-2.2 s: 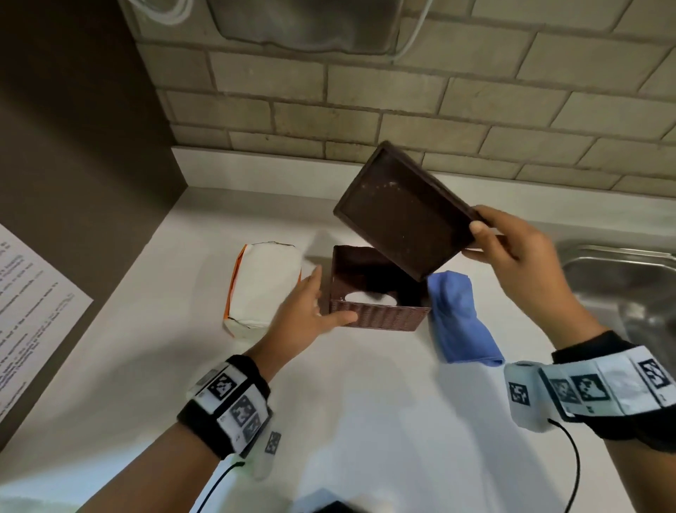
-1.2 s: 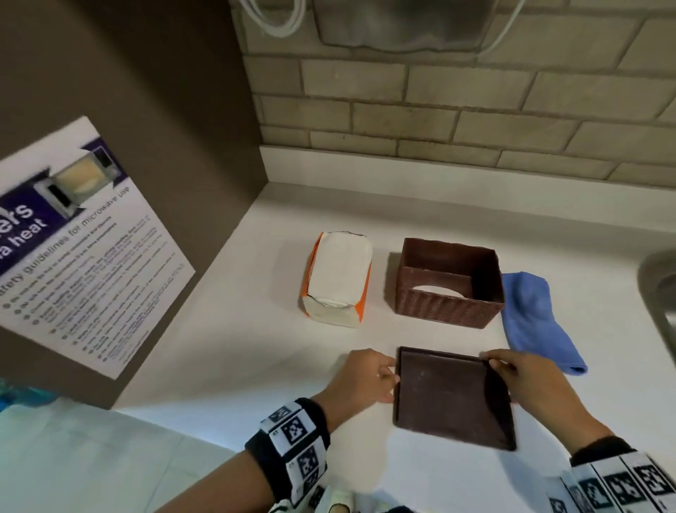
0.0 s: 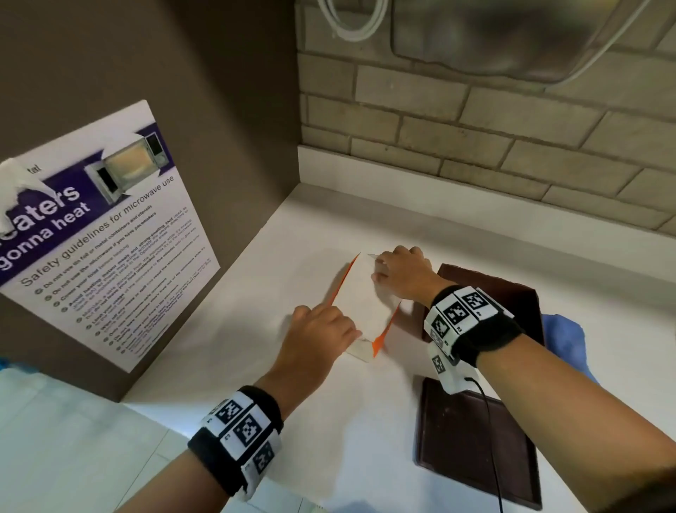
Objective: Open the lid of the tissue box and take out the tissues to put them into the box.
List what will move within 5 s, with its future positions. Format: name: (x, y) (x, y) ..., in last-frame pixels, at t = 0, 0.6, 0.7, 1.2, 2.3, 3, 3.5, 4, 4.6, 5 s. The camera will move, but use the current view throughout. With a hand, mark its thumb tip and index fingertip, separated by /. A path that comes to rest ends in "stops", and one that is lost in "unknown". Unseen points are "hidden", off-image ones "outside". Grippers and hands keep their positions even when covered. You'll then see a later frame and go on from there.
orange tissue package: (361, 313) (361, 318) (362, 318) (361, 321) (362, 294) stops
stack of white tissues: (365, 299) (367, 302) (370, 300) (372, 301) (376, 286) (391, 250) (440, 261) (512, 288) (494, 307) (495, 309)
left hand: (340, 324)/(348, 337) (359, 337)/(348, 312) (359, 341)/(349, 315) (366, 335)/(355, 309) (389, 300)/(360, 267) (358, 237)/(345, 225) (414, 247)/(373, 218) (482, 282)/(474, 264) (462, 302)/(461, 287) (452, 305)/(459, 298)
right hand: (377, 274)/(382, 270) (364, 287)/(387, 288) (361, 290)/(383, 286) (362, 299)/(380, 276) (368, 292)/(364, 233) (412, 228)/(403, 236) (475, 229)/(466, 237) (543, 284)/(562, 264) (523, 303)/(523, 290) (523, 319)/(520, 278)

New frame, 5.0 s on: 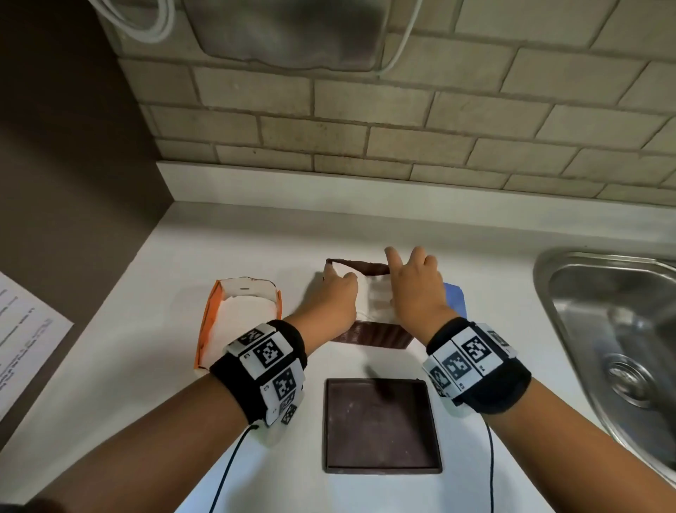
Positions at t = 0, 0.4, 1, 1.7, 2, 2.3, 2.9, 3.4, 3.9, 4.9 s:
orange tissue package: (239, 316) (239, 316) (232, 336) (232, 344) (231, 349) (228, 367) (217, 367) stops
stack of white tissues: (372, 296) (368, 295) (353, 301) (353, 301) (353, 301) (353, 301) hidden hidden hidden hidden
stack of white tissues: (241, 318) (241, 318) (224, 330) (233, 332) (233, 333) (227, 333) (230, 290) (263, 287) (358, 276) (372, 273)
left hand: (337, 301)/(346, 291) (354, 297)/(356, 288) (230, 353)/(240, 342) (227, 352)/(232, 331) (215, 354)/(221, 330) (232, 353)/(203, 307) (202, 294)/(176, 271) (216, 287)/(187, 268) (313, 277)/(320, 259) (342, 254)/(339, 246)
right hand: (402, 298)/(394, 260) (394, 293)/(386, 283) (248, 318)/(235, 314) (230, 343)/(260, 329) (232, 344)/(250, 314) (235, 347)/(227, 322) (246, 287)/(244, 262) (288, 262)/(285, 251) (387, 253)/(380, 252) (412, 268)/(425, 260)

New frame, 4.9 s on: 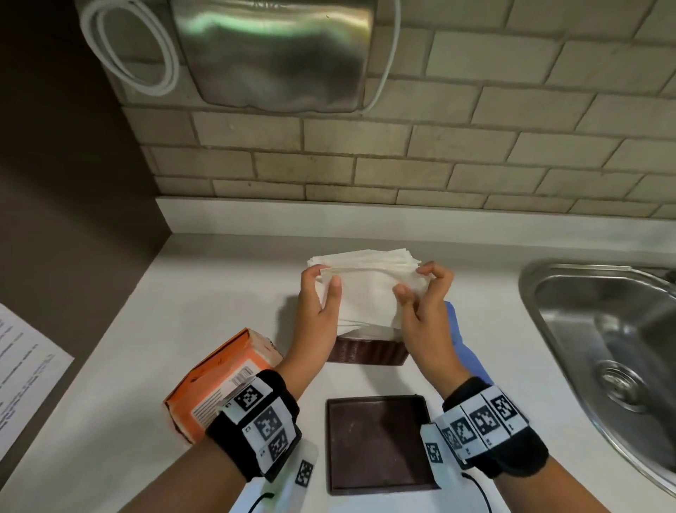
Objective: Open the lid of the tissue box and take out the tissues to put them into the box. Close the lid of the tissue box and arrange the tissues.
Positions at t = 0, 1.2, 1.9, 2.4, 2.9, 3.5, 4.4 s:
stack of white tissues: (365, 292) (374, 304) (364, 341) (375, 302) (365, 313) stops
left hand: (337, 276)/(333, 268) (335, 276)/(313, 262) (358, 286)/(341, 280) (319, 308)/(329, 299) (335, 309)/(341, 297) (347, 309)/(354, 291) (329, 431)/(318, 429)
right hand: (402, 285)/(413, 277) (390, 297)/(401, 272) (362, 294)/(353, 284) (407, 284)/(422, 269) (395, 298)/(391, 288) (399, 323)/(384, 303) (423, 421)/(442, 430)

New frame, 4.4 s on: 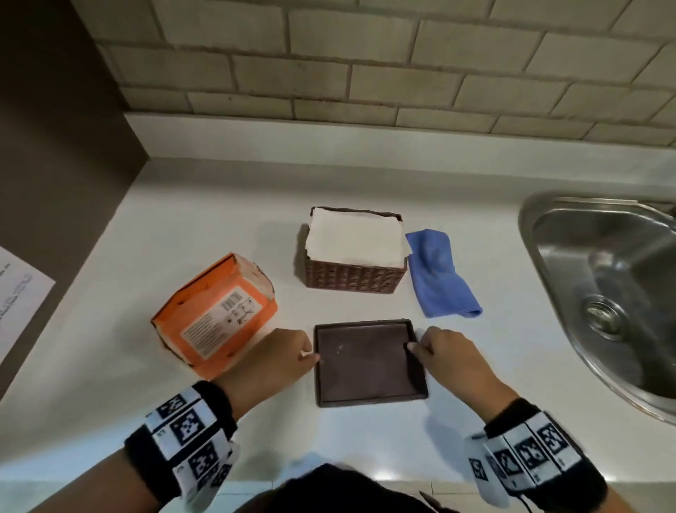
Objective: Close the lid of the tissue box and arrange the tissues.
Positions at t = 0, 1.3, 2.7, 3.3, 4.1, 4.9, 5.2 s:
flat brown tissue box lid: (369, 362) (372, 228) (355, 227) (355, 230) (354, 232) (348, 239) (342, 261)
brown woven tissue box: (356, 257) (356, 257) (356, 257) (356, 257) (347, 251) (336, 266) (329, 256)
left hand: (317, 351)/(307, 349) (294, 258)/(318, 246) (309, 234)/(311, 233) (312, 233)/(305, 227) (314, 234)/(316, 211) (315, 237)/(314, 251) (282, 215)/(292, 241)
right hand: (409, 342)/(428, 351) (439, 255)/(427, 263) (402, 241)/(406, 236) (399, 236)/(407, 245) (388, 232)/(399, 241) (384, 235)/(374, 265) (383, 265)/(372, 263)

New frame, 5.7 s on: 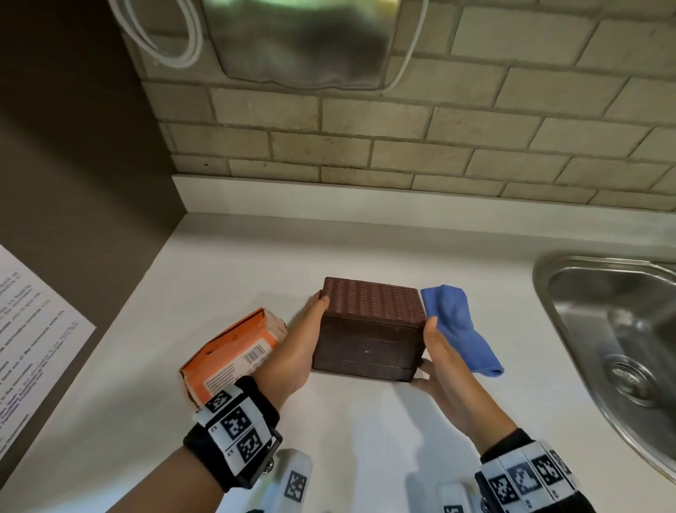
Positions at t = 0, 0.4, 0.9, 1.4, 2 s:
brown woven tissue box: (371, 313) (371, 322) (373, 338) (376, 326) (376, 324)
left hand: (327, 296)/(342, 295) (328, 328)/(334, 294) (322, 316)/(329, 308) (327, 303)/(348, 297) (328, 306)/(351, 301)
right hand: (425, 319)/(401, 313) (418, 333)/(414, 333) (411, 374)/(420, 347) (409, 342)/(416, 320) (408, 338)/(417, 319)

